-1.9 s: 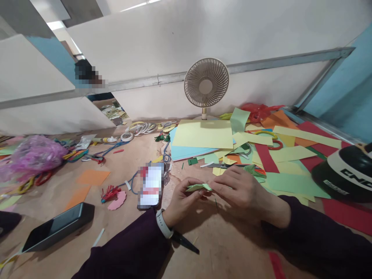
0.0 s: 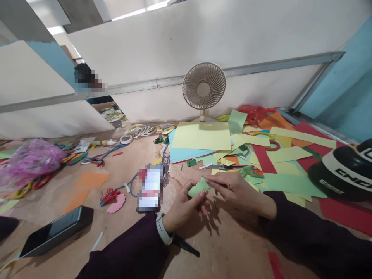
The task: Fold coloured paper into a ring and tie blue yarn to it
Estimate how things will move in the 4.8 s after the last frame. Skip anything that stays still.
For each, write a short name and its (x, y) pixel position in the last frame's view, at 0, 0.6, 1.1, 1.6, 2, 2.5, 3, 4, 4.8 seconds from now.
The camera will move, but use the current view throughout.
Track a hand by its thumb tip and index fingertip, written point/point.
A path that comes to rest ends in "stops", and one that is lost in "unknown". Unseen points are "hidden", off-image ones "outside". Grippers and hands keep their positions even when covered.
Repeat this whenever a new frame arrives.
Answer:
green folded paper ring segment: (199, 188) (198, 191) (201, 193) (206, 198) (207, 199) (207, 198) (205, 193) (207, 200) (212, 203)
small green folded paper unit: hidden hidden hidden hidden hidden hidden (228, 190) (222, 194) (219, 195)
left hand: (207, 190)/(203, 189) (208, 192)/(205, 190) (201, 185)/(203, 191) (208, 192)/(208, 197) (210, 193)/(206, 196) (214, 200)/(209, 196) (209, 192)/(206, 191) (214, 199)/(213, 198) (216, 203)/(217, 202)
right hand: (211, 183)/(202, 179) (207, 187)/(201, 191) (204, 188)/(197, 184) (212, 195)/(205, 190) (213, 197)/(206, 191) (217, 192)/(210, 188) (228, 195)/(225, 186) (226, 191)/(223, 195) (219, 193)/(217, 190)

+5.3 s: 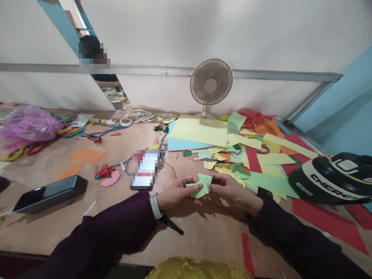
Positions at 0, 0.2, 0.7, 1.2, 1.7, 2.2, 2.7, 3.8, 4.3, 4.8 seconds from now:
small green folded paper unit: (205, 181) (205, 182) (216, 174) (211, 185) (211, 186) (209, 186) (209, 186) hidden hidden hidden
left hand: (201, 185)/(201, 188) (203, 190)/(201, 192) (203, 190)/(201, 185) (201, 188)/(204, 184) (201, 190)/(205, 185) (202, 189)/(205, 186) (202, 189)/(205, 186) (206, 189)/(202, 185) (207, 190)/(201, 186) (204, 183)/(201, 181)
right hand: (209, 187)/(202, 181) (208, 187)/(204, 184) (214, 177)/(213, 176) (216, 187)/(212, 186) (215, 188)/(213, 189) (215, 192)/(212, 189) (214, 190)/(211, 188) (208, 184)/(198, 179) (206, 185)/(194, 178) (213, 169)/(209, 164)

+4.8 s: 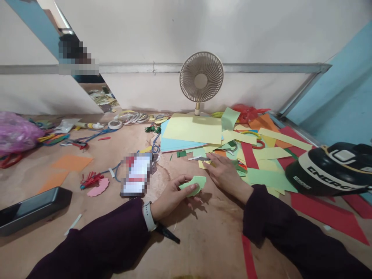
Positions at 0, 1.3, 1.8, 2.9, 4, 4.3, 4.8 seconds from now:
green folded paper ring segment: (194, 184) (195, 188) (193, 187) (195, 187) (196, 193) stops
small yellow folded paper unit: (203, 164) (200, 178) (203, 170) stops
small green folded paper unit: hidden hidden hidden (216, 183) (204, 189) (213, 178) (210, 178)
left hand: (199, 185)/(196, 183) (201, 188)/(196, 188) (199, 186)/(196, 186) (200, 190)/(197, 188) (196, 194)/(197, 192) (201, 193)/(198, 191) (202, 195)/(198, 191)
right hand: (209, 168)/(204, 164) (206, 185)/(199, 181) (214, 167)/(209, 157) (217, 175)/(215, 179) (209, 193)/(206, 187) (211, 171)/(215, 174) (212, 177)/(209, 177)

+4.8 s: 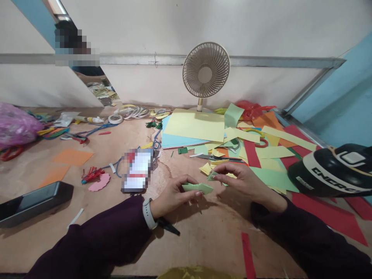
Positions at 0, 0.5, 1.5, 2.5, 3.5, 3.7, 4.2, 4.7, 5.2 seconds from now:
green folded paper ring segment: (198, 188) (196, 186) (195, 187) (193, 185) (197, 189) (197, 190) (196, 186) (194, 186) (195, 181)
small green folded paper unit: (212, 177) (212, 177) (207, 185) (204, 184) (207, 187) hidden hidden hidden hidden
left hand: (204, 193)/(199, 189) (201, 189)/(197, 186) (201, 192)/(204, 188) (201, 189)/(201, 186) (201, 196)/(204, 193) (202, 196)/(204, 192) (202, 188)/(197, 183) (200, 186)/(193, 184) (200, 182)/(194, 178)
right hand: (214, 176)/(211, 176) (212, 174)/(212, 175) (216, 187)/(208, 182) (212, 193)/(208, 188) (215, 190)/(208, 184) (210, 193)/(204, 188) (208, 184)/(197, 176) (203, 187)/(194, 174) (245, 167)/(242, 165)

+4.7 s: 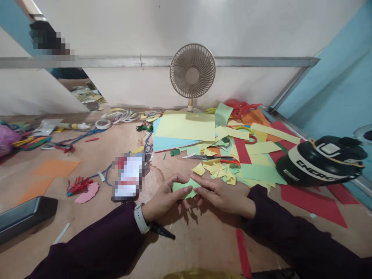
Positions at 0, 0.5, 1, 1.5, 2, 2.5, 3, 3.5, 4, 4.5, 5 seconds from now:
green folded paper ring segment: (187, 188) (188, 183) (193, 196) (193, 198) (188, 186) (188, 188) (188, 188) (188, 188) (186, 188) (188, 189) (191, 192)
small green folded paper unit: hidden hidden (208, 175) (195, 187) (200, 174) (202, 181) (203, 183) (201, 185) (198, 188) (200, 185) (201, 183)
left hand: (193, 188)/(186, 186) (192, 184)/(187, 180) (195, 202)/(190, 198) (195, 202)/(189, 198) (193, 190)/(189, 189) (192, 193)/(193, 189) (192, 193)/(194, 189) (193, 194)/(193, 189) (192, 192)/(193, 188) (192, 193)/(194, 188) (195, 194)/(194, 187)
right hand: (196, 189)/(187, 176) (236, 165)/(234, 163) (213, 171)/(214, 174) (198, 186)/(194, 184) (205, 174)/(201, 173) (207, 182)/(202, 179) (207, 184)/(203, 181) (207, 187)/(201, 182) (209, 190)/(199, 189) (208, 187)/(199, 182) (208, 182)/(198, 178)

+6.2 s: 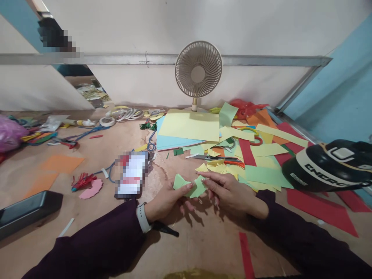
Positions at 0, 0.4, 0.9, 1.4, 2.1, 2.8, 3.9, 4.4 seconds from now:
green folded paper ring segment: (189, 187) (189, 187) (189, 190) (191, 192) (193, 185) (198, 185) (193, 194) (191, 202)
left hand: (195, 184)/(198, 191) (194, 186)/(198, 192) (197, 190)/(198, 195) (199, 195)/(198, 198) (190, 180)/(196, 180) (192, 183)/(196, 183) (199, 199)/(198, 182) (198, 197)/(194, 194)
right hand: (203, 180)/(195, 174) (202, 182)/(194, 174) (202, 187)/(192, 180) (201, 184)/(202, 191) (202, 177)/(203, 181) (206, 170)/(210, 177) (203, 179)/(201, 182) (201, 187)/(195, 181)

